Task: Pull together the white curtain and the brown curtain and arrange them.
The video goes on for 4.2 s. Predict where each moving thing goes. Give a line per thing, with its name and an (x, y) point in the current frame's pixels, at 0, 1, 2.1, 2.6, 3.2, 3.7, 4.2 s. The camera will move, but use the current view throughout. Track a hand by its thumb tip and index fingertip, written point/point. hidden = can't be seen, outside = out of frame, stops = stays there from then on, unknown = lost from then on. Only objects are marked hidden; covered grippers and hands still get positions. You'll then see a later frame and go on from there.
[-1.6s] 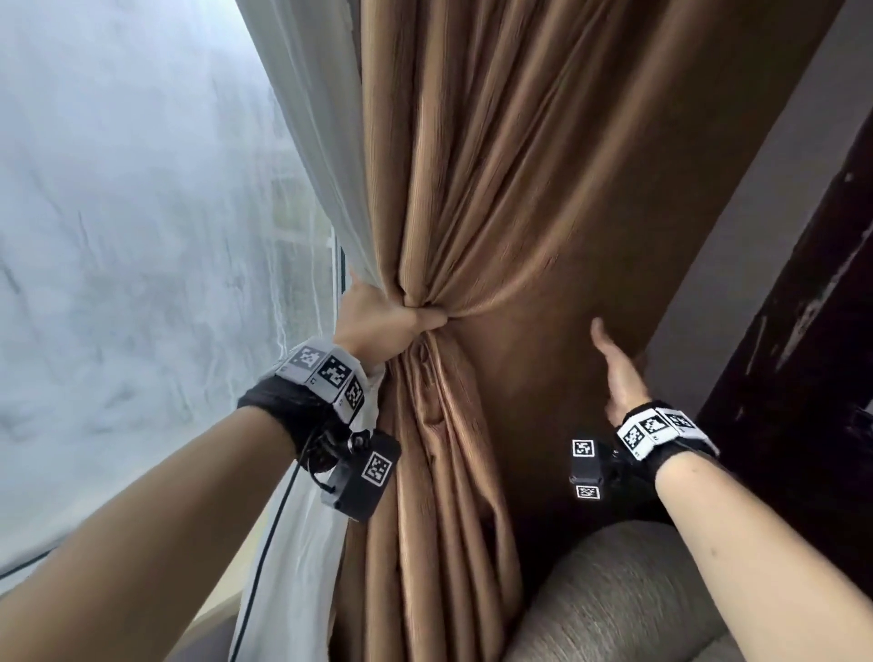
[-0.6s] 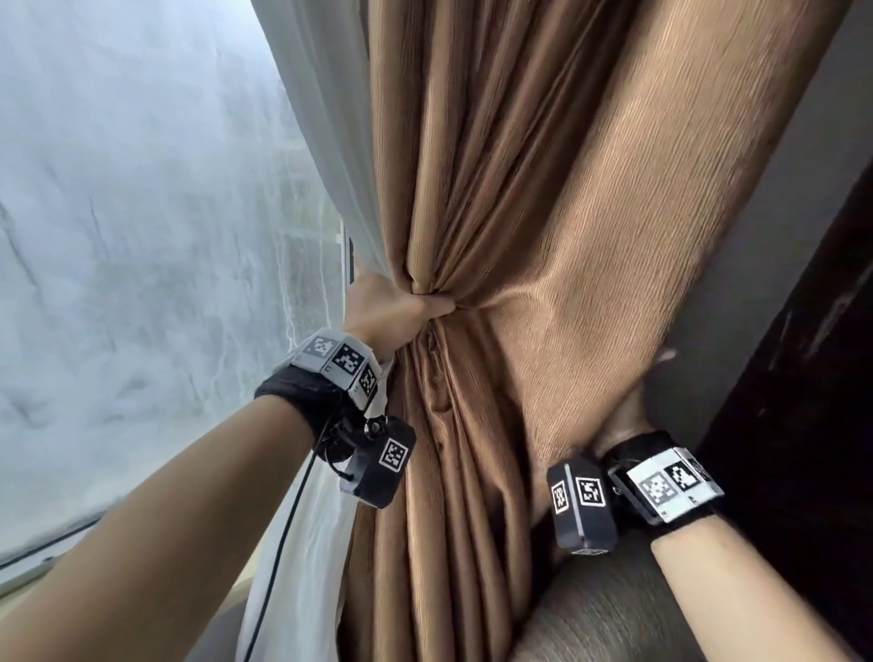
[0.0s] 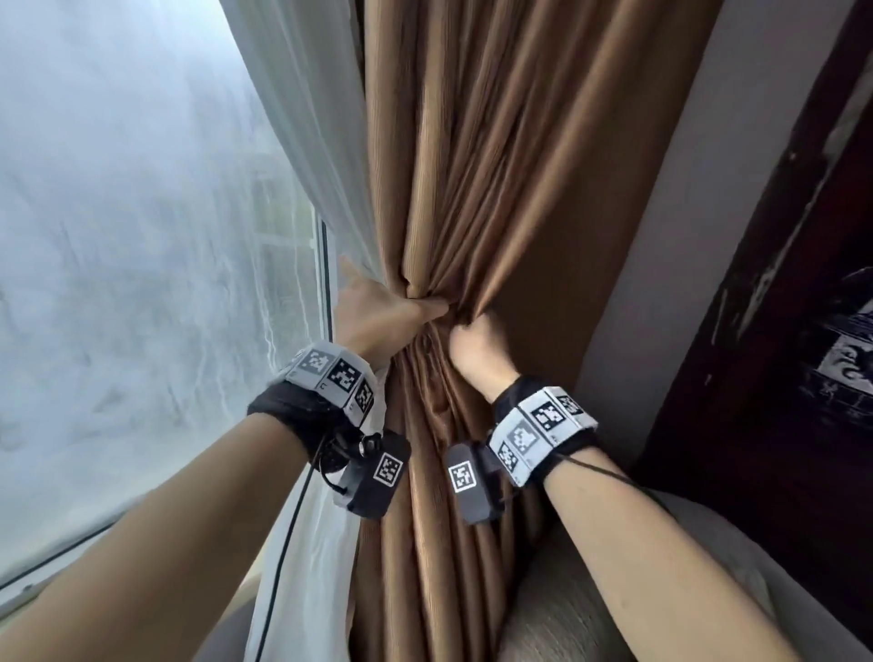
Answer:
brown curtain: (464, 273) (439, 265) (446, 271) (457, 274) (446, 265) (439, 269) (444, 284)
white sheer curtain: (341, 205) (320, 201) (323, 209) (333, 211) (315, 195) (324, 204) (350, 240)
left hand: (448, 298)/(387, 275) (440, 294)/(404, 279) (432, 294)/(405, 281) (445, 302)/(409, 284) (430, 302)/(402, 270) (429, 295)/(402, 268) (459, 305)/(428, 283)
right hand: (458, 321)/(455, 327) (477, 296)/(492, 303) (474, 331)/(461, 329) (488, 358)/(475, 359) (472, 325)/(467, 324) (479, 295)/(470, 308) (395, 388)/(432, 325)

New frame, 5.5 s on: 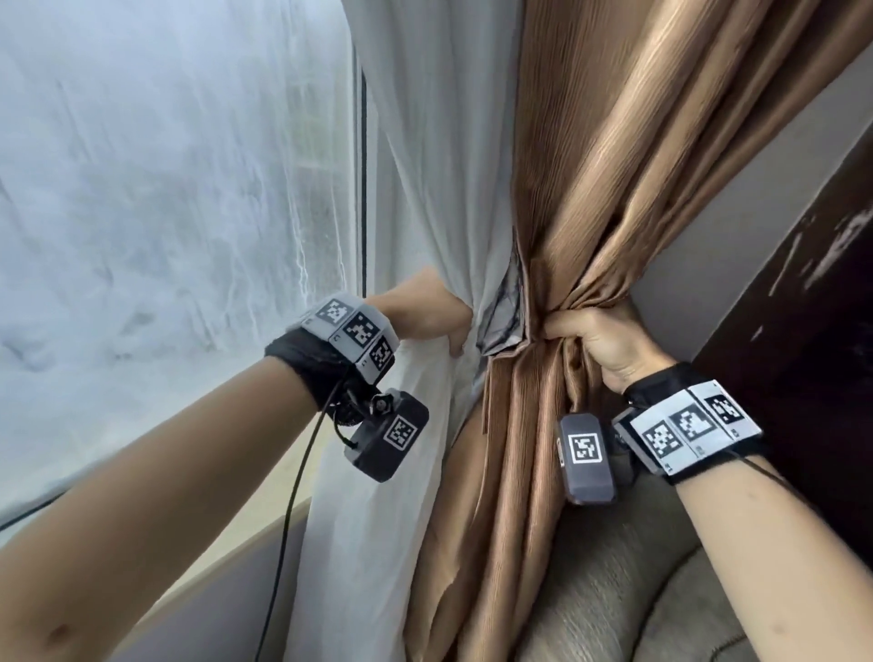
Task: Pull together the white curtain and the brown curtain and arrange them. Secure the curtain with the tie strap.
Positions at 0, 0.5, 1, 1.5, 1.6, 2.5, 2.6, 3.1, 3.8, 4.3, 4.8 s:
brown curtain: (573, 280) (572, 278) (570, 277) (551, 267) (548, 264) (555, 266) (551, 268) (544, 265) (560, 261) (574, 260) (593, 273)
white sheer curtain: (450, 252) (458, 246) (464, 241) (435, 270) (435, 270) (435, 270) (435, 270) (435, 270) (435, 270) (435, 270) (464, 263)
brown fabric tie strap: (450, 512) (450, 512) (450, 512) (450, 512) (450, 512) (441, 503) (435, 505) (444, 502) (396, 397) (394, 328) (457, 366)

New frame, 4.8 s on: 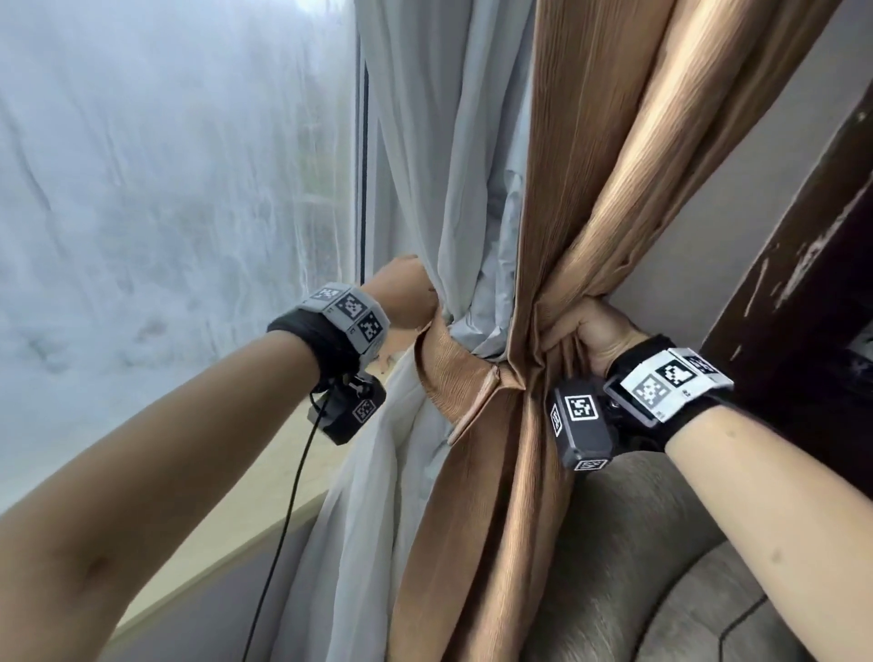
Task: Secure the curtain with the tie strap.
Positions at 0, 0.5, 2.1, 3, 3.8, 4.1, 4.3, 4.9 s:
brown curtain: (566, 280) (557, 270) (577, 282) (568, 286) (544, 287) stops
white sheer curtain: (453, 273) (442, 272) (457, 274) (456, 263) (441, 256) stops
brown fabric tie strap: (447, 371) (425, 353) (456, 385) (461, 383) (452, 373) stops
left hand: (431, 286)/(432, 308) (365, 293)/(391, 315) (446, 303)/(461, 309) (516, 356)/(521, 317) (499, 342)/(508, 313) (498, 345)/(509, 321) (496, 344)/(510, 327) (499, 339)/(506, 311)
right hand: (534, 346)/(519, 343) (519, 338)/(495, 326) (533, 346)/(503, 329) (534, 349)/(502, 326) (513, 348)/(496, 342) (528, 362)/(513, 357) (530, 361)/(526, 362) (528, 355)/(511, 347)

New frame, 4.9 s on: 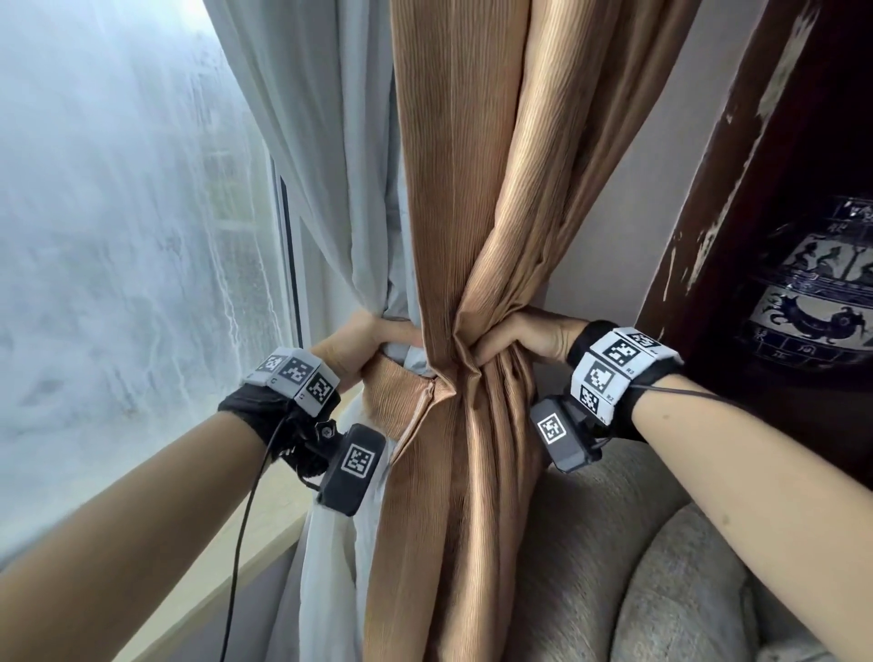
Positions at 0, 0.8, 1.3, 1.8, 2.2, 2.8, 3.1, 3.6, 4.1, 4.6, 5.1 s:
brown curtain: (477, 293) (474, 291) (496, 272) (502, 263) (482, 265) (485, 265) (483, 263) (478, 261) (496, 258) (464, 294) (513, 280)
white sheer curtain: (366, 273) (365, 273) (389, 244) (392, 223) (371, 216) (371, 215) (372, 214) (370, 214) (397, 210) (384, 266) (418, 267)
brown fabric tie strap: (393, 393) (394, 384) (444, 377) (490, 370) (525, 365) (546, 363) (541, 346) (547, 343) (491, 388) (461, 380) (466, 368)
left hand: (437, 351)/(442, 322) (429, 343)/(425, 319) (520, 314)/(385, 266) (549, 298)/(368, 245) (494, 292)/(363, 238) (494, 295)/(358, 239) (492, 295)/(357, 239) (477, 282)/(356, 233) (489, 288)/(379, 236) (418, 353)/(393, 297) (496, 317)/(448, 290)
right hand: (469, 363)/(452, 357) (463, 352)/(449, 356) (468, 331)/(461, 360) (456, 341)/(463, 305) (508, 370)/(503, 364) (534, 354)/(542, 348) (513, 333)/(515, 341) (539, 297)/(540, 318) (466, 350)/(489, 376) (450, 357)/(464, 378) (480, 372)/(501, 381)

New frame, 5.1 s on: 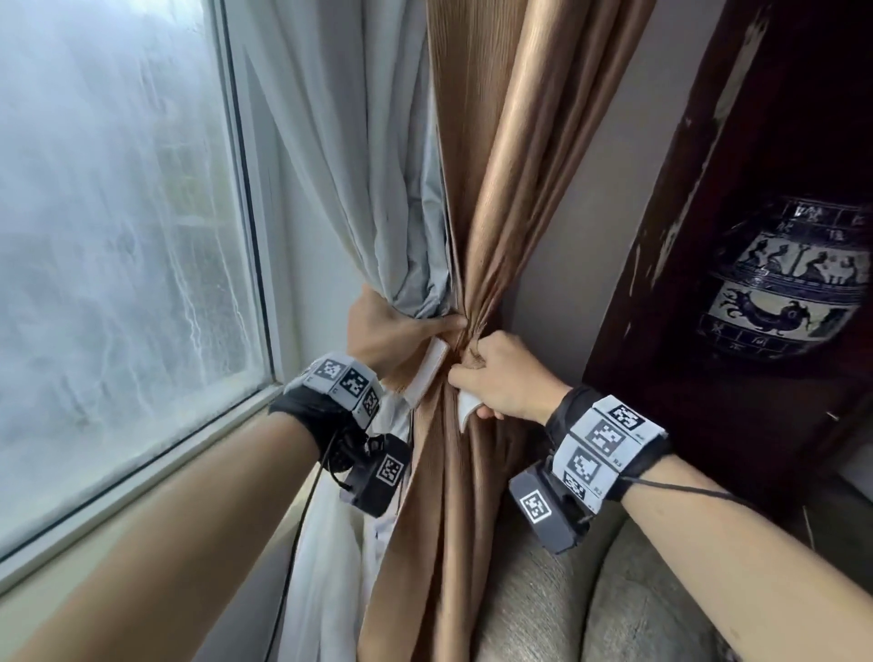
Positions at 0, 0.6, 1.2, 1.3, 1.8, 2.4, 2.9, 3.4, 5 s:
brown curtain: (484, 280) (485, 275) (487, 264) (489, 262) (482, 272) (487, 267) (475, 278) (472, 286) (478, 270)
brown fabric tie strap: (439, 369) (439, 353) (449, 343) (451, 343) (442, 348) (430, 354) (435, 342) stops
left hand: (468, 316)/(420, 290) (461, 309)/(399, 283) (462, 296)/(394, 282) (463, 295)/(393, 280) (456, 294)/(383, 280) (455, 299)/(387, 290) (445, 300)/(379, 280) (442, 305)/(377, 285) (441, 372)/(389, 305)
right hand: (453, 373)/(474, 381) (448, 340)/(457, 361) (452, 335)/(478, 352) (457, 340)/(486, 352) (459, 344)/(460, 348) (433, 326)/(444, 329) (446, 375)/(464, 351) (447, 374)/(441, 380) (496, 342)/(491, 342)

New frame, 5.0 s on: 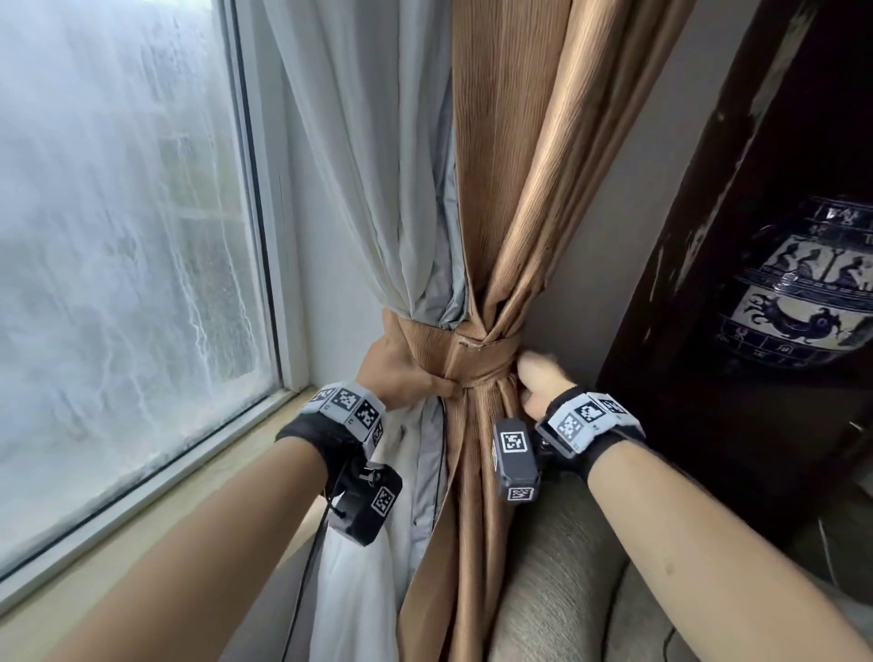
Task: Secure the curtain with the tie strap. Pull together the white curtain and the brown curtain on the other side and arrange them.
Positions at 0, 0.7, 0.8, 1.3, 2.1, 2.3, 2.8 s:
brown curtain: (505, 280) (498, 303) (498, 303) (498, 303) hidden hidden hidden
white sheer curtain: (409, 280) (397, 296) (397, 296) (397, 296) hidden hidden hidden
brown fabric tie strap: (461, 355) (453, 388) (453, 388) (453, 388) hidden hidden hidden
left hand: (461, 386)/(406, 312) (449, 427)/(383, 380) (418, 448)/(362, 414) unknown
right hand: (518, 353)/(512, 352) (530, 413)/(516, 408) (518, 446)/(503, 440) unknown

